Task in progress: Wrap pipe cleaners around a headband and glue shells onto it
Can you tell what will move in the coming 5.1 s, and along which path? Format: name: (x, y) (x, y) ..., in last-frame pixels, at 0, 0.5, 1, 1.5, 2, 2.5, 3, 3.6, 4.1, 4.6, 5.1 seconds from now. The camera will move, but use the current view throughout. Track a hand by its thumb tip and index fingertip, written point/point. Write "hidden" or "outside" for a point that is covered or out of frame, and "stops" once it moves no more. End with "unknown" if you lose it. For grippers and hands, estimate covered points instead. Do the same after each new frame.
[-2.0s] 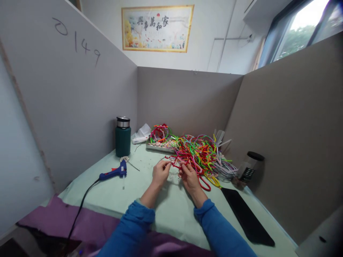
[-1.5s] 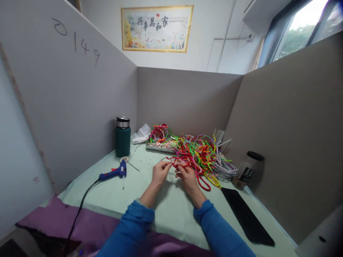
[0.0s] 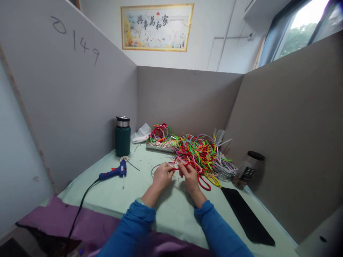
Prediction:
red pipe cleaner: (176, 167) (181, 167) (180, 167) (180, 165) (176, 165) (183, 165) (181, 163) (181, 163) stops
thin wire headband: (159, 168) (171, 175) (171, 175) (172, 174) (171, 174) (176, 173) stops
right hand: (181, 165)/(180, 166) (186, 162)/(186, 170) (184, 163)/(185, 171) (186, 163)/(183, 164) (181, 167)/(180, 170) (201, 178)/(202, 175) (236, 208)/(247, 201) (240, 208)/(248, 201) (263, 217)/(258, 197) (264, 220)/(254, 200) (226, 193)/(220, 183)

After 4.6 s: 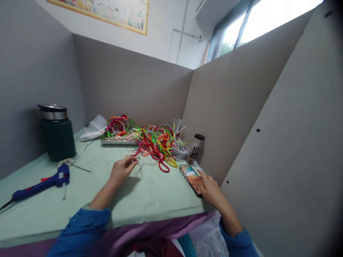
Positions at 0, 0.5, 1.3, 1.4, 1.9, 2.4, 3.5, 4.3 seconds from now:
right hand: (202, 183)/(198, 170) (179, 171)/(175, 164) (137, 155)/(135, 159) (137, 156)/(133, 157) (135, 157)/(134, 160) (137, 157)/(136, 160) stops

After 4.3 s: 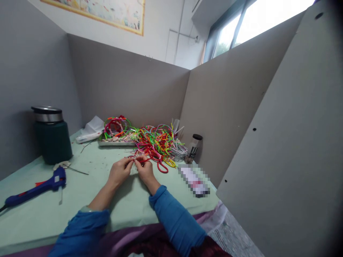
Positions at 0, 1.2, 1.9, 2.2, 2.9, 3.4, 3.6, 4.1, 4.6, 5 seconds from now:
left hand: (133, 161)/(135, 160) (132, 162)/(133, 165) (131, 162)/(132, 166) stops

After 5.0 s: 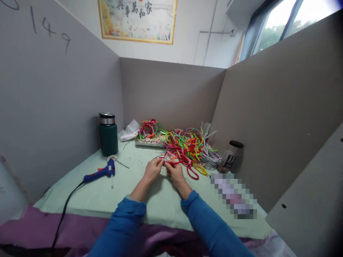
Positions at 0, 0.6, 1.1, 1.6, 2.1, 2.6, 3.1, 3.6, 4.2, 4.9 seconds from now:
left hand: (162, 161)/(163, 168) (163, 161)/(163, 165) (164, 161)/(163, 164) (164, 160)/(164, 162) stops

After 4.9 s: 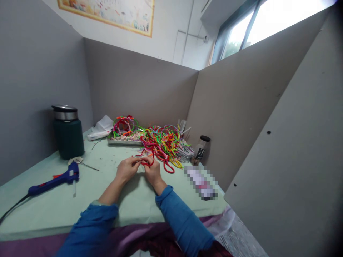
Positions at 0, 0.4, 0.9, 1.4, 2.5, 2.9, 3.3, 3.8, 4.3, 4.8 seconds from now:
red pipe cleaner: (148, 161) (150, 164) (141, 156) (141, 158) (146, 158) (145, 159) (144, 158) (144, 158) (144, 161) (142, 158)
left hand: (140, 162)/(142, 160) (141, 164)/(143, 162) (139, 162)/(141, 165) (138, 162)/(139, 166) (141, 165)/(143, 169) (141, 162)/(143, 164) (139, 160)/(142, 160) (138, 160)/(140, 160) (138, 160)/(141, 158) (138, 163)/(142, 161)

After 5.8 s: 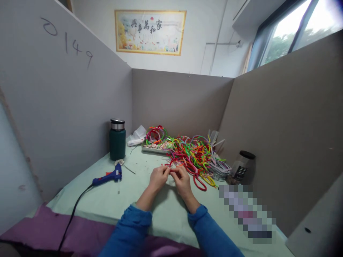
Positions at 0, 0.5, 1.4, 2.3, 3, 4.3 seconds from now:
left hand: (170, 168)/(170, 175) (169, 170)/(171, 173) (171, 171)/(174, 169) (169, 169)/(172, 168) (168, 167)/(170, 166) (168, 169)/(170, 169)

